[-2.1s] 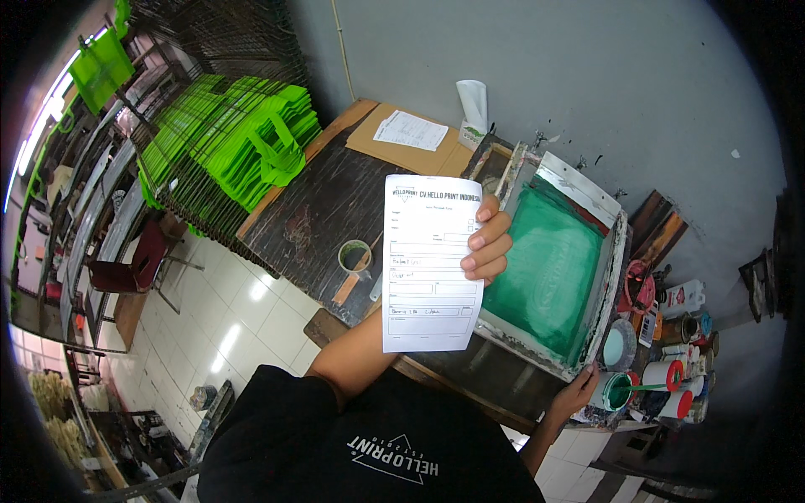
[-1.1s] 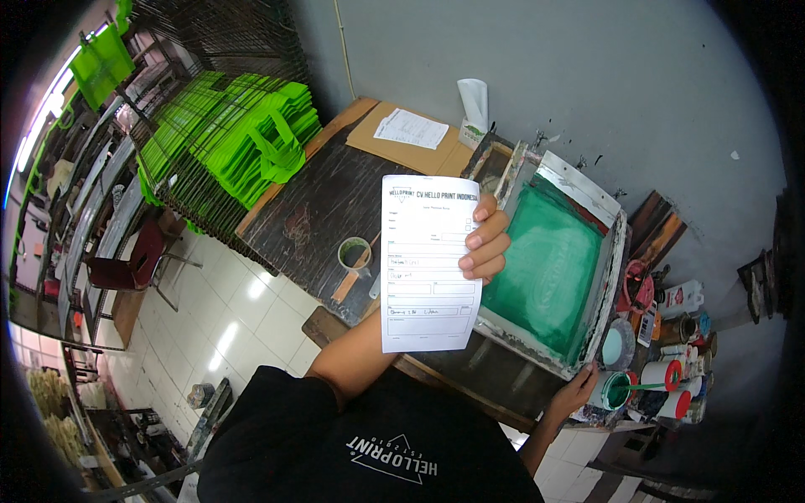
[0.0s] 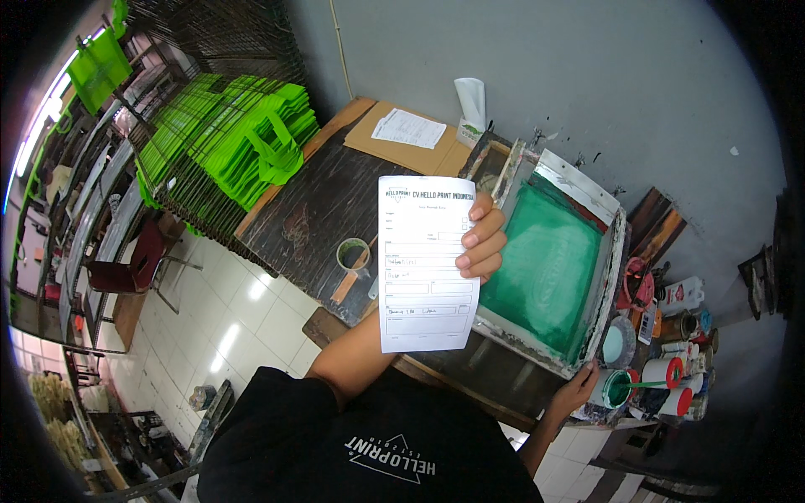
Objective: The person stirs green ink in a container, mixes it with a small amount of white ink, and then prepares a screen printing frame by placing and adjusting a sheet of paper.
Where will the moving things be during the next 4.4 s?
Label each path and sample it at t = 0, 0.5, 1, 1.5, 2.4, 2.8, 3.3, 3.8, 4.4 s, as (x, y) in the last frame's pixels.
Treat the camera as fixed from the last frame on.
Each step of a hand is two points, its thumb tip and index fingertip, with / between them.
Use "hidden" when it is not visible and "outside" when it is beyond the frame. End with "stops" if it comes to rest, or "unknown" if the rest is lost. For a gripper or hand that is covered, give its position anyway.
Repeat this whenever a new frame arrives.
white order form with pink back: (426, 264) (427, 265) (427, 265) (427, 265) (425, 268) (425, 269) (426, 268) (412, 266) (426, 229)
left hand: (448, 192)/(469, 219) (440, 192)/(468, 221) (445, 192)/(468, 222) (440, 191)/(466, 222) (446, 198)/(464, 226) (440, 194)/(465, 226) (441, 195)/(465, 228) (432, 199)/(445, 225) (400, 197)/(401, 190)

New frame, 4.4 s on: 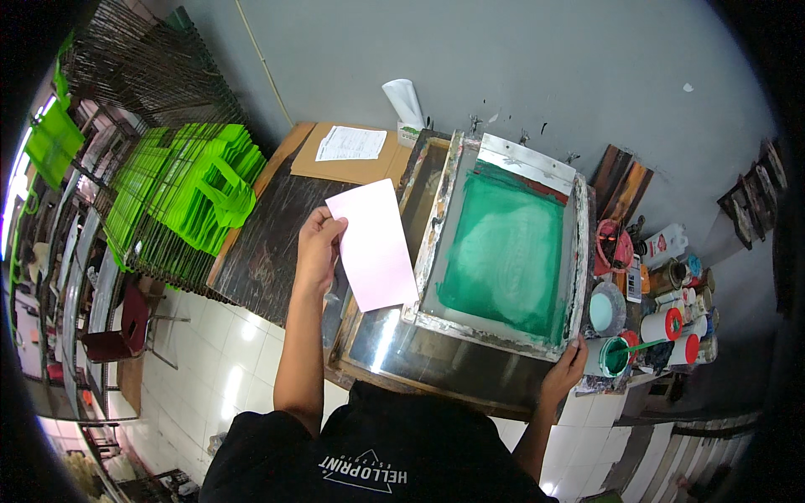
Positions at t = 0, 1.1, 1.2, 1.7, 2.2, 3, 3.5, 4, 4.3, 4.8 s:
white order form with pink back: (375, 245) (312, 294) (323, 295) (362, 288) (388, 296) (390, 290) (386, 280) stops
left hand: (342, 220)/(342, 212) (297, 231)/(303, 244) (314, 239)/(331, 247) (349, 234)/(366, 242) (343, 273)/(347, 261) (367, 281)/(364, 275) stops

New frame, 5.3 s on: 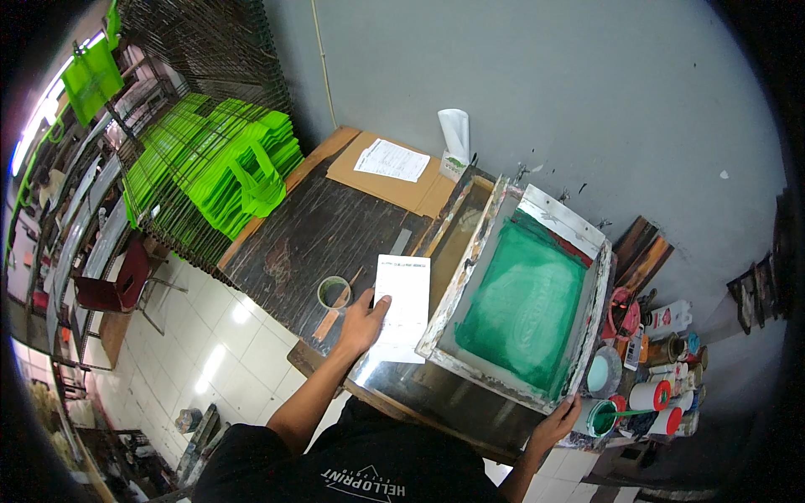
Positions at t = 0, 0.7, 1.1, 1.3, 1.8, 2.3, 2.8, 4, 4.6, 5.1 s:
white order form with pink back: (401, 308) (402, 310) (402, 309) (400, 309) (398, 307) (396, 307) (394, 302) (384, 286) (395, 287) (394, 276)
left hand: (385, 298)/(382, 297) (382, 296)/(380, 299) (383, 297)/(382, 300) (384, 297)/(382, 298) (379, 295)/(377, 298) (376, 298)/(376, 301) (371, 297)/(371, 300) (368, 279)/(361, 287) (377, 281)/(373, 286) (372, 270)/(374, 262)

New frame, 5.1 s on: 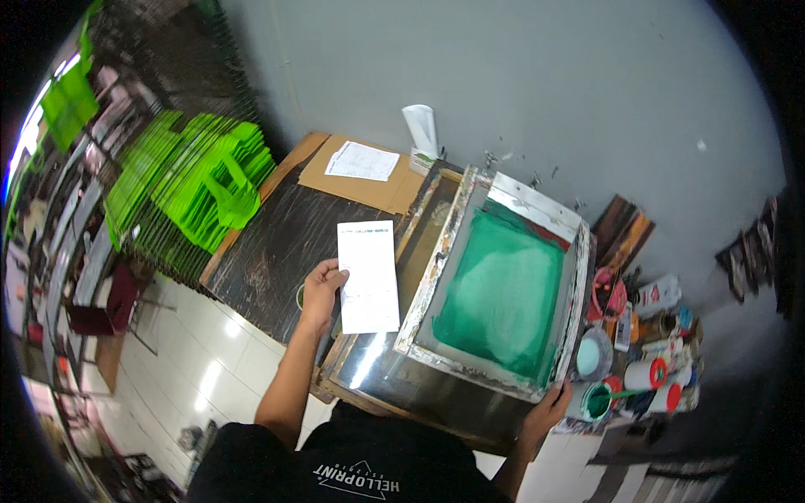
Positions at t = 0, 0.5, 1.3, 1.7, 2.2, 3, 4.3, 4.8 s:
white order form with pink back: (369, 277) (326, 249) (307, 281) stops
white form with pink carbon copy: (361, 161) (361, 161) (361, 161) (361, 161) (361, 161) (363, 162) (307, 254) (265, 383)
left hand: (345, 273)/(346, 264) (308, 246)/(309, 239) (341, 242)/(331, 236) (382, 195)/(375, 184) (381, 182)/(377, 179) (381, 187)/(375, 182) (235, 247)/(225, 195) (180, 378)/(176, 295)
right hand: (559, 386)/(564, 379) (560, 388)/(565, 381) (560, 391)/(566, 384) (557, 397)/(563, 391) (552, 402)/(562, 398) (552, 399)/(561, 397) (555, 381)/(563, 374) (555, 381)/(563, 375)

